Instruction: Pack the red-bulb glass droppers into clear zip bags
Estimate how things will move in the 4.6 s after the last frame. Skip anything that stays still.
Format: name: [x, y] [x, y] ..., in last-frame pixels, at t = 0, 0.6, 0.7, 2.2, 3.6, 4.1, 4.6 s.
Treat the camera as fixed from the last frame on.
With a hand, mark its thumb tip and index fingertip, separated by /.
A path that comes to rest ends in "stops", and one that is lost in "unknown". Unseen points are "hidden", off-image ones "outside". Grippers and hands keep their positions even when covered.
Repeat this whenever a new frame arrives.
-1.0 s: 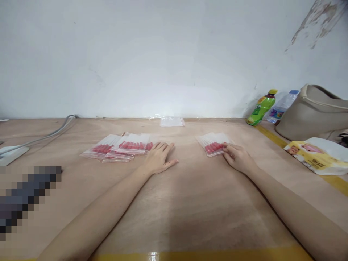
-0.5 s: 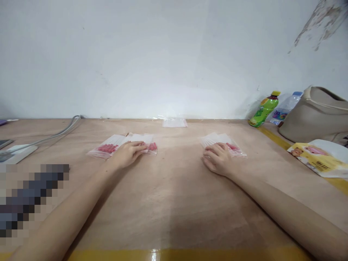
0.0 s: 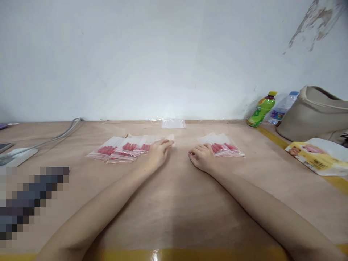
clear zip bag of red-bulb droppers: [165, 143] [178, 147] [178, 148] [179, 147] [205, 142] [208, 143] [208, 142]
clear zip bag of red-bulb droppers: [146, 145] [146, 145] [146, 145] [146, 145] [151, 144] [175, 146] [178, 146]
left hand: [169, 146]/[174, 143] [171, 160]/[175, 155] [172, 160]/[176, 155] [187, 154]/[186, 157] [163, 153]/[157, 144] [184, 160]/[180, 146] [177, 160]/[180, 153]
right hand: [191, 153]/[191, 155] [190, 154]/[190, 157] [190, 154]/[190, 157] [192, 153]/[191, 156] [215, 145]/[211, 145] [206, 154]/[205, 151] [190, 157]/[183, 154]

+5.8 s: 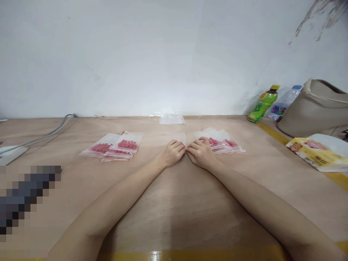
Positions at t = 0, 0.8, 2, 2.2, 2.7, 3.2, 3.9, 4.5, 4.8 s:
clear zip bag of red-bulb droppers: [176, 143] [176, 143] [206, 142] [211, 142] [208, 141] stops
clear zip bag of red-bulb droppers: [129, 141] [129, 141] [127, 142] [130, 142] [162, 143] [173, 145] stops
left hand: [184, 150]/[184, 153] [167, 150]/[165, 154] [158, 146]/[154, 139] [149, 145]/[139, 138] [174, 157]/[173, 145] [172, 156]/[174, 148] [178, 155]/[181, 155] [179, 154]/[180, 155] [167, 156]/[167, 157]
right hand: [188, 150]/[186, 152] [190, 149]/[188, 152] [220, 151]/[218, 151] [221, 154]/[221, 150] [192, 157]/[191, 155] [189, 156]/[181, 152] [185, 152]/[184, 155] stops

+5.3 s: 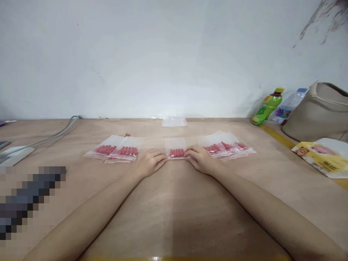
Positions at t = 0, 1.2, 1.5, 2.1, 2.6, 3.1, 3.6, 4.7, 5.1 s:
clear zip bag of red-bulb droppers: [176, 149] [217, 142] [217, 142] [217, 142] [217, 142] [217, 142] [217, 142] [217, 142] hidden
clear zip bag of red-bulb droppers: [128, 148] [136, 147] [168, 146] [175, 148] [175, 148] [175, 148] [175, 148] [192, 145] [213, 142]
clear zip bag of red-bulb droppers: hidden [122, 151] [122, 151] [122, 151] [122, 151] [122, 151] [122, 151] [125, 149] [147, 150]
left hand: [167, 160]/[167, 159] [157, 153]/[146, 149] [176, 161]/[175, 149] [178, 163]/[179, 151] [177, 162]/[178, 152] [182, 156]/[185, 157] [171, 157]/[171, 159] [145, 158]/[138, 150] [172, 161]/[167, 151]
right hand: [189, 157]/[185, 157] [180, 159]/[182, 160] [185, 158]/[184, 156] [189, 155]/[184, 155] [188, 155]/[186, 158] [186, 156]/[187, 158] [188, 157]/[187, 160] [210, 147]/[201, 143] [227, 151]/[226, 145]

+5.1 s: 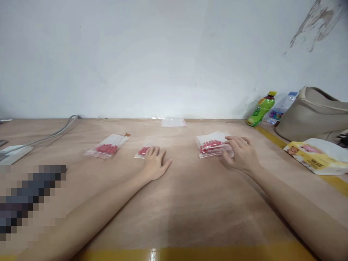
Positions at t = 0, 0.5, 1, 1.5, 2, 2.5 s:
clear zip bag of red-bulb droppers: [148, 149] [167, 147] [174, 147] stops
left hand: [171, 160]/[166, 151] [165, 160]/[167, 148] [173, 157]/[177, 151] [174, 158]/[177, 153] [181, 156]/[183, 156] [182, 155]/[182, 157]
right hand: [224, 150]/[224, 145] [181, 161]/[174, 152] [187, 157]/[182, 157] [187, 156]/[184, 156] [187, 153]/[185, 156] [185, 154]/[183, 155]

